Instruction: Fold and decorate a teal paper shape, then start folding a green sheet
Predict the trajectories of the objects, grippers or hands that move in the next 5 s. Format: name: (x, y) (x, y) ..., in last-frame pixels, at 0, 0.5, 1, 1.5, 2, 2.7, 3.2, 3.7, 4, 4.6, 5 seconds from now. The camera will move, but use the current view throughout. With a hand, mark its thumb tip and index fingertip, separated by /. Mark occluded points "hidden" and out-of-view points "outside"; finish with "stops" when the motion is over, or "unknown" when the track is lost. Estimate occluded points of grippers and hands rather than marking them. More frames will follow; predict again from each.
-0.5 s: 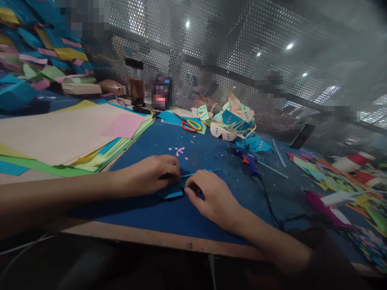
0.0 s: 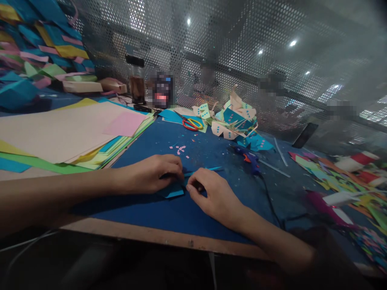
left hand: (176, 177)/(183, 185) (177, 181)/(184, 187) (183, 182)/(182, 187) (182, 181)/(181, 186) (182, 180)/(181, 184) stops
right hand: (189, 187)/(190, 191) (190, 187)/(191, 191) (190, 186)/(191, 191) (190, 185)/(192, 190) (191, 184)/(193, 189) (191, 187)/(187, 186) (192, 189)/(183, 189) (197, 193)/(189, 196) (199, 192)/(190, 196) (200, 190)/(187, 190) (198, 190)/(181, 186)

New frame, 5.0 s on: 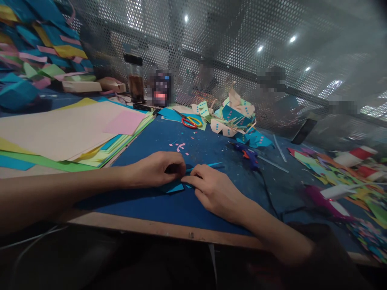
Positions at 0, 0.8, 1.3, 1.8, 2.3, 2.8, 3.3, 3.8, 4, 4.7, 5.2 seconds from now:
teal folded paper shape: (178, 184) (179, 184) (179, 183) (185, 181) (186, 179) (187, 181) (191, 177) (196, 174) (195, 175) (193, 182) (194, 182)
left hand: (181, 174)/(182, 177) (180, 174)/(183, 176) (180, 174)/(182, 177) (179, 174)/(182, 177) (177, 172)/(183, 174) (176, 168)/(184, 169) (183, 166)/(185, 168) (183, 181)/(189, 179) (183, 179)/(187, 179) (185, 177)/(181, 181) (182, 178)/(188, 181)
right hand: (198, 186)/(181, 182) (199, 186)/(186, 187) (200, 184)/(188, 187) (200, 176)/(192, 177) (198, 171)/(198, 173) (193, 173)/(194, 177) (197, 171)/(196, 175) (199, 168)/(198, 172) (199, 169)/(198, 172) (196, 174)/(198, 178) (196, 176)/(197, 175)

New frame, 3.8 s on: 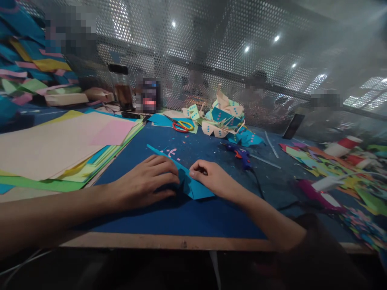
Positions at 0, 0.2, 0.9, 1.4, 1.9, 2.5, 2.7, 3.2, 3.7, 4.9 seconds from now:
teal folded paper shape: (187, 180) (186, 181) (185, 189) (187, 189) (186, 189) stops
left hand: (174, 189)/(180, 187) (174, 187)/(178, 186) (176, 184)/(173, 189) (174, 186)/(180, 189) (174, 187)/(177, 189) (174, 187)/(178, 189) (174, 188)/(179, 190) (174, 189)/(177, 192) (174, 189)/(175, 193) (173, 190)/(174, 194)
right hand: (191, 174)/(190, 177) (190, 175)/(190, 178) (188, 180)/(190, 184) (188, 181)/(189, 181) (189, 182)/(186, 181) (186, 183)/(185, 182) stops

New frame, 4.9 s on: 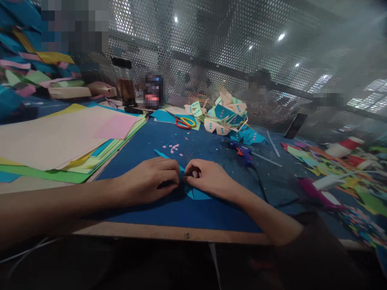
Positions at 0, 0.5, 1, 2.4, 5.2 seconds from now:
left hand: (176, 183)/(177, 188) (175, 183)/(180, 187) (176, 186)/(176, 191) (179, 195)/(188, 190) (180, 187)/(177, 193)
right hand: (187, 180)/(187, 177) (187, 180)/(187, 177) (189, 181)/(187, 177) (191, 179)/(187, 178) (186, 193)/(186, 180)

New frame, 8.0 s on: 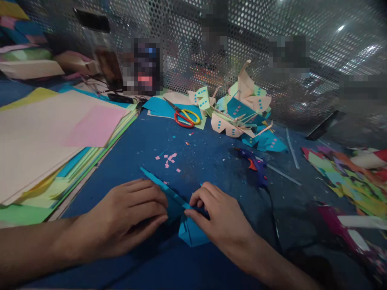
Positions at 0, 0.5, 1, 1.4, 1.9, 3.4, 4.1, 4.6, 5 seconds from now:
teal folded paper shape: (181, 213) (181, 214) (182, 208) (194, 189) (183, 174) (177, 171) (174, 162) (165, 156) (162, 154)
left hand: (162, 214)/(169, 221) (161, 195)/(163, 203) (160, 191)/(161, 200) (169, 185)/(171, 185) unknown
right hand: (187, 212)/(192, 208) (189, 209)/(190, 205) (191, 206)/(190, 201) (199, 182)/(202, 181) (183, 164)/(188, 162) (184, 168)/(191, 180) (183, 167)/(191, 179) (182, 168)/(187, 179) (187, 165)/(189, 176)

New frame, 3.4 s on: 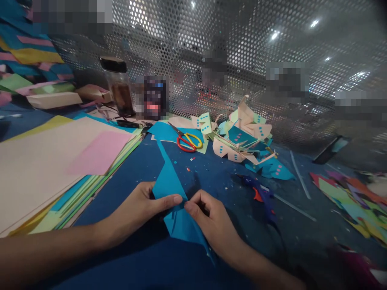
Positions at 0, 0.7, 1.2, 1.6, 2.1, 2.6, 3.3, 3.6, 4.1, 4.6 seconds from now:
teal folded paper shape: (178, 206) (174, 196) (166, 188) (163, 187) (168, 183) (168, 182) (168, 177) (169, 176) (166, 175) (167, 174)
left hand: (184, 198)/(171, 210) (184, 197)/(174, 204) (184, 193)/(172, 197) (184, 196)/(167, 203) (183, 201)/(172, 199) (183, 206)/(171, 201) (180, 206)/(170, 206) (183, 206)/(170, 206) (184, 200)/(165, 208) (183, 201)/(165, 210)
right hand: (185, 202)/(192, 215) (184, 202)/(192, 216) (183, 202)/(188, 215) (188, 198)/(190, 211) (189, 208)/(182, 209) (188, 208)/(182, 210) (182, 206)/(185, 210) (182, 205)/(187, 209) (181, 208)/(185, 209) (181, 211)/(184, 218)

